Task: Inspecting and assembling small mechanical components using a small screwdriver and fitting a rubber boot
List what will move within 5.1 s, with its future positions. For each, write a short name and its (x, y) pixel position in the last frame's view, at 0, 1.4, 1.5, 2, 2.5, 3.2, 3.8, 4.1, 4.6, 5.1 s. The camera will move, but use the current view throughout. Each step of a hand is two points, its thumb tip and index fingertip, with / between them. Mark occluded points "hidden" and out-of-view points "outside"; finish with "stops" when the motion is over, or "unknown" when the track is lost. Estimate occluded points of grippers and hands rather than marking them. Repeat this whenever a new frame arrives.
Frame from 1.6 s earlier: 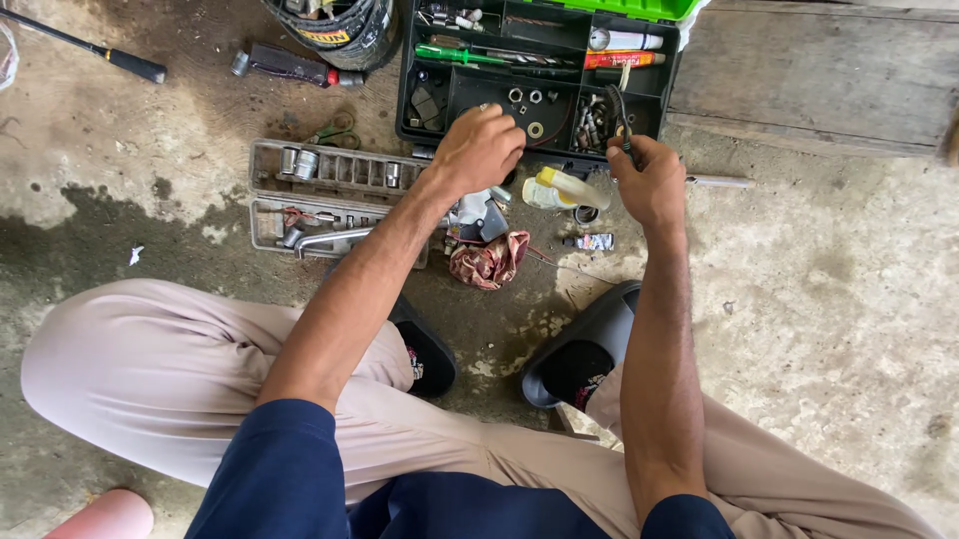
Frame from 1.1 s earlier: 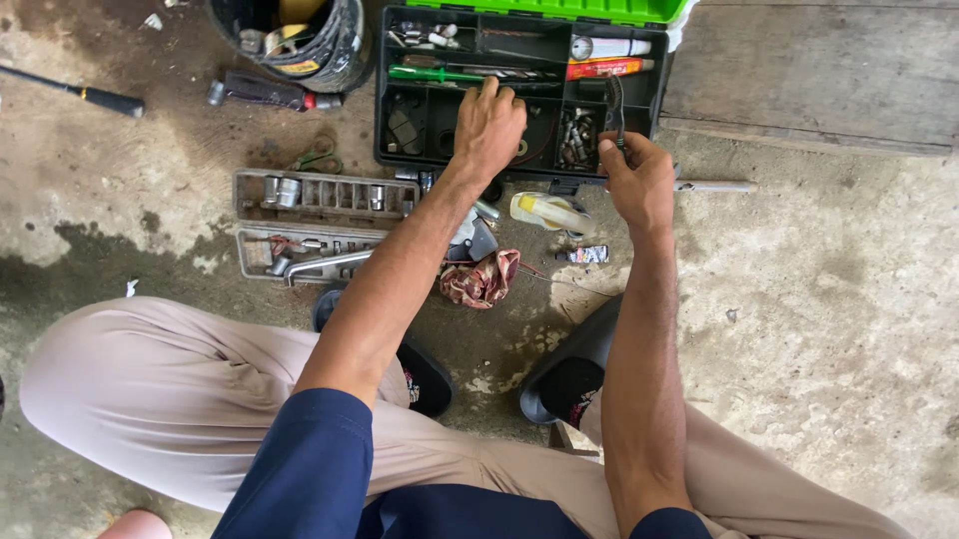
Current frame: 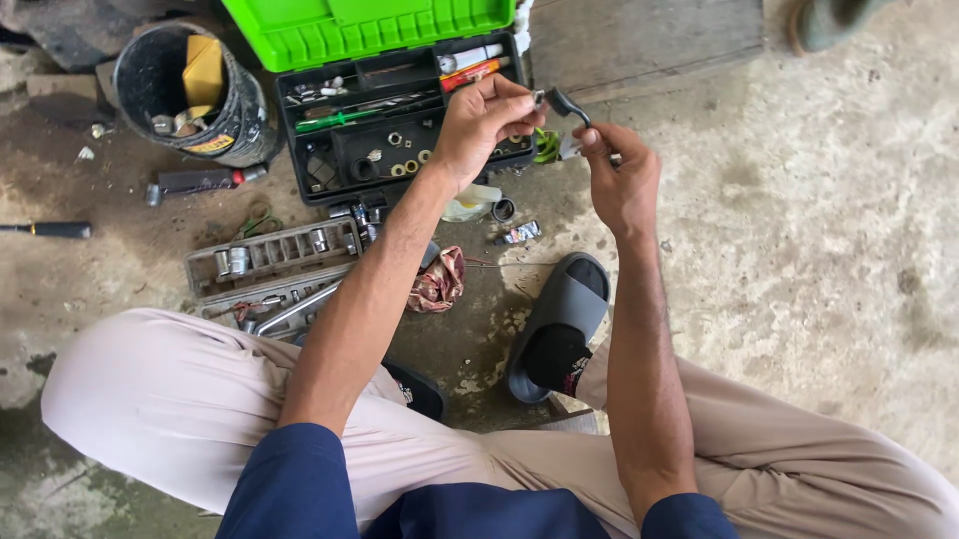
black and teal toothbrush: (595, 132) (597, 141) (593, 142) (558, 139) (539, 142) (529, 136) (543, 128) (486, 97) (411, 132) (457, 141)
small silver nut: (538, 97) (540, 102) (545, 114) (459, 122) hidden hidden hidden hidden hidden hidden
brass ring fitting: (411, 166) (411, 166) (411, 166) hidden hidden hidden hidden (401, 95) (326, 135) (375, 142)
left hand: (532, 103)/(530, 101) (538, 114)/(538, 88) (546, 128)/(541, 106) (488, 120)/(485, 111) (427, 119)/(427, 115) (423, 173)/(416, 155) (423, 155)/(418, 147) (403, 103)/(403, 79) (336, 137)/(332, 105) (375, 140)/(367, 110)
right hand: (585, 133)/(577, 133) (587, 136)/(575, 139) (577, 125)/(563, 145) (529, 127)/(532, 140) (516, 138)/(516, 143) (509, 128)/(506, 134) (522, 113)/(520, 124) (487, 92)/(478, 95) (393, 137)/(394, 130) (436, 142)/(437, 136)

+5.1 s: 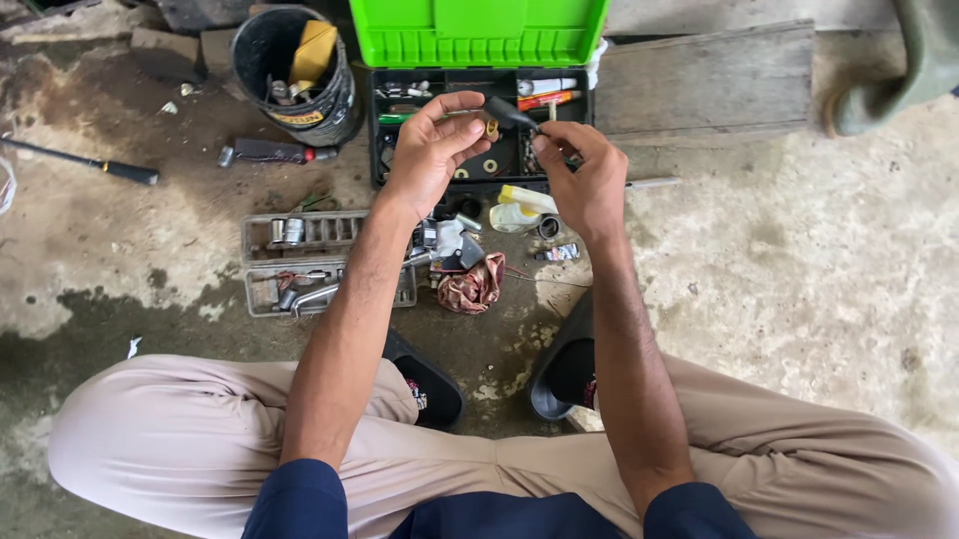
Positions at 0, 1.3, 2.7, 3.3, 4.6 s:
black and teal toothbrush: (557, 142) (669, 170) (603, 190) (588, 163) (421, 149)
brass ring fitting: (490, 129) (588, 133) (565, 150) (577, 145) (577, 145)
left hand: (483, 129)/(481, 102) (584, 120)/(592, 121) (567, 149)/(564, 150) (474, 149)/(471, 137) (367, 149)/(373, 131)
right hand: (540, 140)/(540, 135) (646, 156)/(648, 153) (597, 190)/(600, 190) (582, 161)/(580, 160) (409, 154)/(409, 144)

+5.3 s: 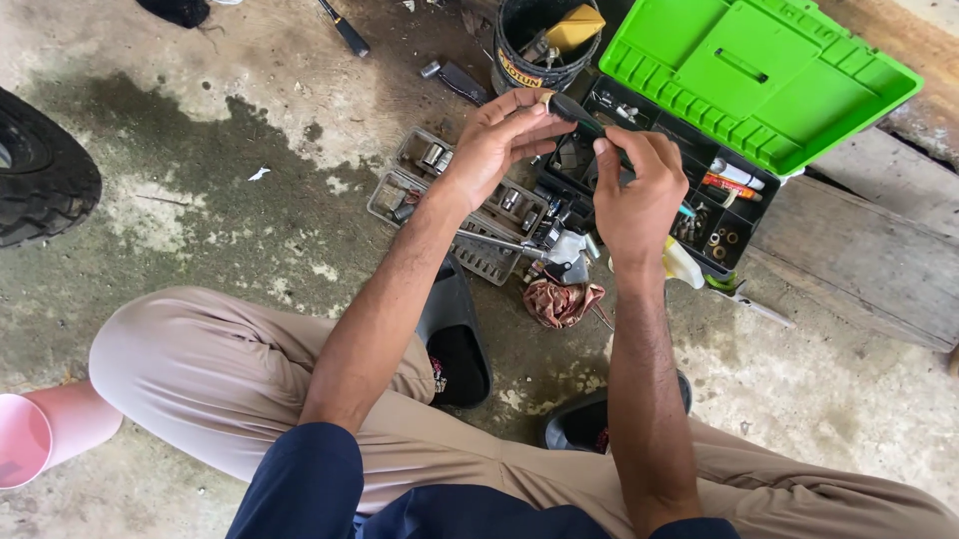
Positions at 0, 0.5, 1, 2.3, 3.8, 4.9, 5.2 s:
black and teal toothbrush: (617, 151) (642, 169) (629, 170) (630, 164) (640, 166) (627, 164) (631, 171)
brass ring fitting: (547, 100) (558, 133) (568, 120) stops
left hand: (543, 111)/(554, 96) (568, 115)/(553, 151) (566, 140)/(573, 106) (563, 130)/(569, 106) (563, 123)/(573, 102) (563, 122)/(572, 113) (565, 124)/(567, 119)
right hand: (604, 141)/(608, 130) (619, 152)/(620, 148) (609, 160)/(615, 154) (617, 159)/(618, 153) (623, 159)/(628, 151) (616, 160)/(616, 155) (618, 166)/(618, 162)

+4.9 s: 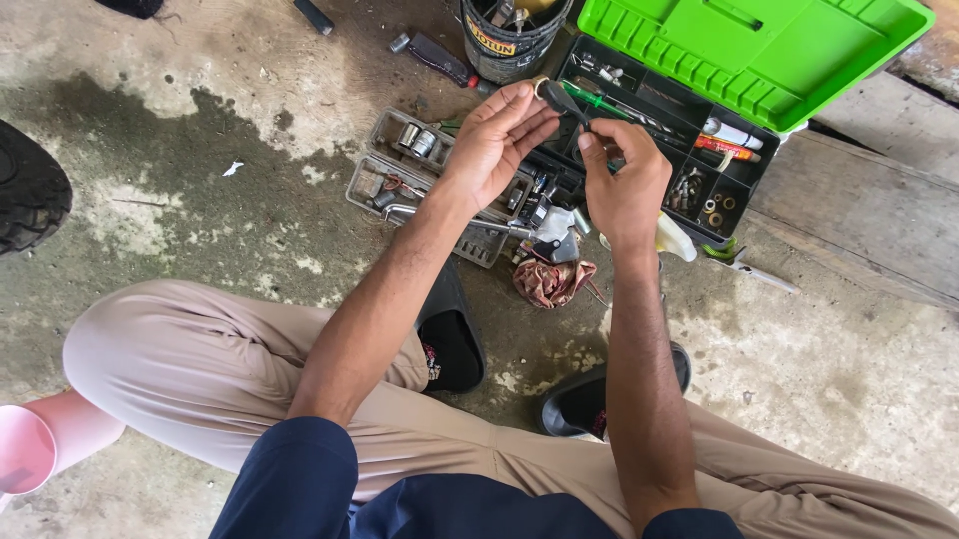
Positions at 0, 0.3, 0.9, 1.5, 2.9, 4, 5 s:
black and teal toothbrush: (598, 138) (603, 144) (603, 140) (613, 144) (609, 154) (625, 155) (622, 150)
brass ring fitting: (541, 88) (538, 89) (537, 95) (540, 93) (549, 96) (541, 107) (552, 106)
left hand: (528, 96)/(538, 84) (529, 98)/(531, 92) (530, 101)/(530, 96) (530, 96)/(529, 95) (538, 102)/(539, 96) (539, 100)/(542, 110) (550, 117)/(550, 94)
right hand: (585, 134)/(585, 129) (589, 141)/(589, 135) (587, 134)/(585, 136) (595, 136)/(593, 137) (590, 152)/(589, 149) (601, 143)/(601, 136) (606, 142)/(605, 148)

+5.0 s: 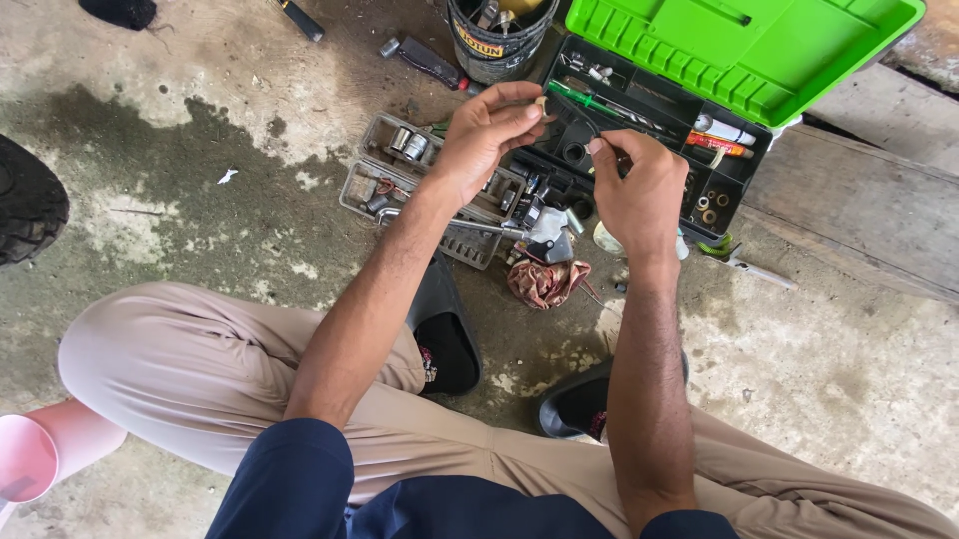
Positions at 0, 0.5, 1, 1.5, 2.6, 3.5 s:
left hand: (539, 118)/(539, 94) (548, 122)/(546, 87) (544, 114)/(549, 88) (528, 97)/(544, 122) (537, 107)/(545, 91) (542, 132)/(545, 87)
right hand: (595, 142)/(594, 148) (595, 141)/(597, 141) (597, 141)/(604, 137) (588, 140)/(596, 133) (607, 140)/(613, 137) (595, 147)/(600, 137)

